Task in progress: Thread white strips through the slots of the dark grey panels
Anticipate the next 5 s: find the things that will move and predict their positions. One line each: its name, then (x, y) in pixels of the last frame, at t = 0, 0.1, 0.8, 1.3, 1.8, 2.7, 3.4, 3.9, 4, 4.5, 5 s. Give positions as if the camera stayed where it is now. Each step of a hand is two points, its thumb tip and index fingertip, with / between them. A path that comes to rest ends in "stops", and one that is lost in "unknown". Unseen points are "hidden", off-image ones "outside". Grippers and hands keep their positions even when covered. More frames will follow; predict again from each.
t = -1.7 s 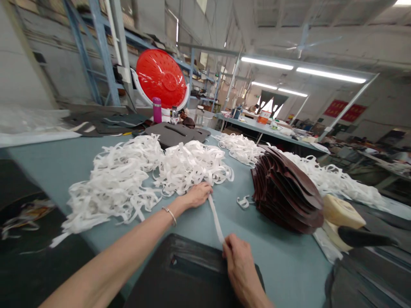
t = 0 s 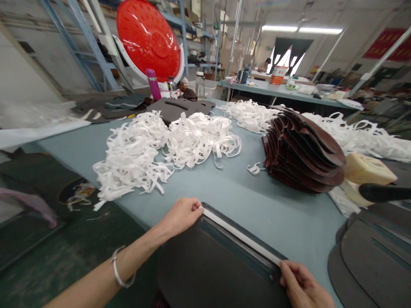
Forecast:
white strip: (241, 237) (243, 236) (244, 234) (246, 235) (220, 213) (229, 209) stops
white strip: hidden hidden hidden hidden hidden hidden hidden hidden hidden (154, 185) (213, 221)
left hand: (203, 208)/(202, 213) (204, 208)/(202, 213) (207, 208)/(200, 212) (210, 223)/(213, 214) (203, 214)/(206, 200) (201, 211)/(207, 199) (199, 213)/(211, 206) (188, 200)/(197, 194) (171, 194)/(180, 184) (152, 190)/(157, 175) (194, 207)/(198, 197)

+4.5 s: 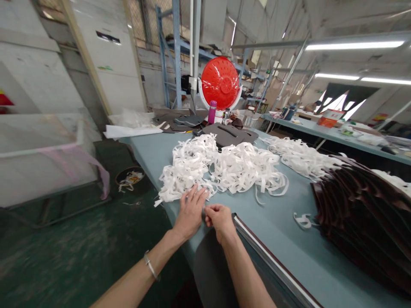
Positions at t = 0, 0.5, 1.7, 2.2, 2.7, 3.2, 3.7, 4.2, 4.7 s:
white strip: (205, 204) (259, 272) outside outside (270, 295) (268, 283) (269, 284) (269, 281) (266, 279)
left hand: (202, 208)/(209, 195) (245, 246)/(249, 236) (230, 240)/(241, 236) (242, 272)/(252, 259) (240, 257)/(239, 265) (233, 240)/(233, 244) (233, 240)/(234, 240) (237, 283)/(249, 263) (256, 307)/(258, 271)
right hand: (205, 206)/(204, 211) (276, 296)/outside outside outside outside outside outside outside outside

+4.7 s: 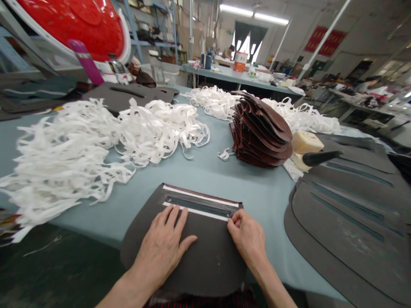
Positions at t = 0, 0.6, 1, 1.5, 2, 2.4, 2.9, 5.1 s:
dark grey slotted panel: (191, 241) (191, 241) (166, 228) (172, 209) stops
white strip: (197, 211) (175, 209) (174, 215) stops
left hand: (192, 235)/(190, 210) (159, 199)/(156, 184) (146, 185)/(144, 171) (158, 199)/(159, 191) (160, 201)/(170, 194) (160, 203)/(171, 194) (165, 203)/(175, 194) (110, 204)/(119, 200)
right hand: (234, 221)/(233, 224) (197, 209)/(193, 212) (197, 208)/(200, 207) (178, 192)/(171, 192) (214, 221)/(203, 215) (183, 204)/(175, 198) (222, 231)/(213, 222) unknown

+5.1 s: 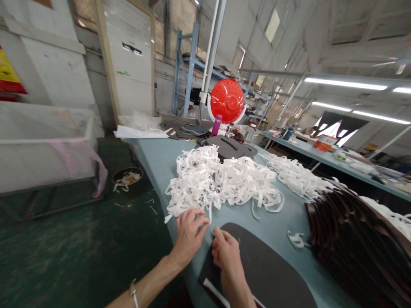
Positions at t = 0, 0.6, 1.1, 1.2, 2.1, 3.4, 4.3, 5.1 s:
white strip: hidden (262, 244) (249, 272) (249, 288) (235, 288) (236, 286) (235, 268) (228, 259)
left hand: (206, 224)/(209, 225) (202, 217)/(205, 210) (258, 284)/(262, 282) (247, 279)/(241, 287) (211, 244)/(208, 247) (209, 287)/(224, 265) (219, 253)/(224, 242) (215, 247)/(218, 242)

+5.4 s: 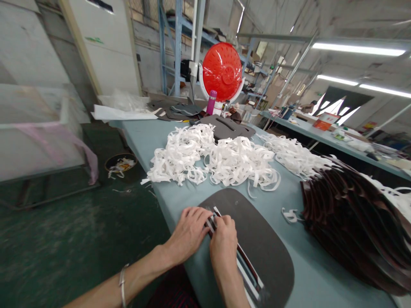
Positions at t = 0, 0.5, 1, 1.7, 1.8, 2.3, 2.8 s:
left hand: (209, 227)/(215, 218) (209, 226)/(217, 214) (211, 228)/(217, 219) (211, 229)/(217, 223) (211, 229)/(217, 222) (216, 237)/(222, 233) (229, 274)/(239, 259)
right hand: (223, 229)/(214, 221) (219, 226)/(215, 218) (238, 276)/(232, 258) (222, 242)/(218, 237) (228, 255)/(224, 249) outside/(261, 306) outside

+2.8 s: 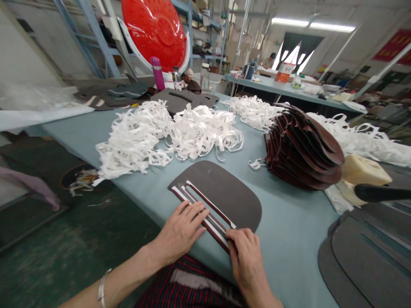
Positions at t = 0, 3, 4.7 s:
dark grey slotted panel: hidden outside (220, 240)
right hand: (234, 240)/(225, 240) outside unknown

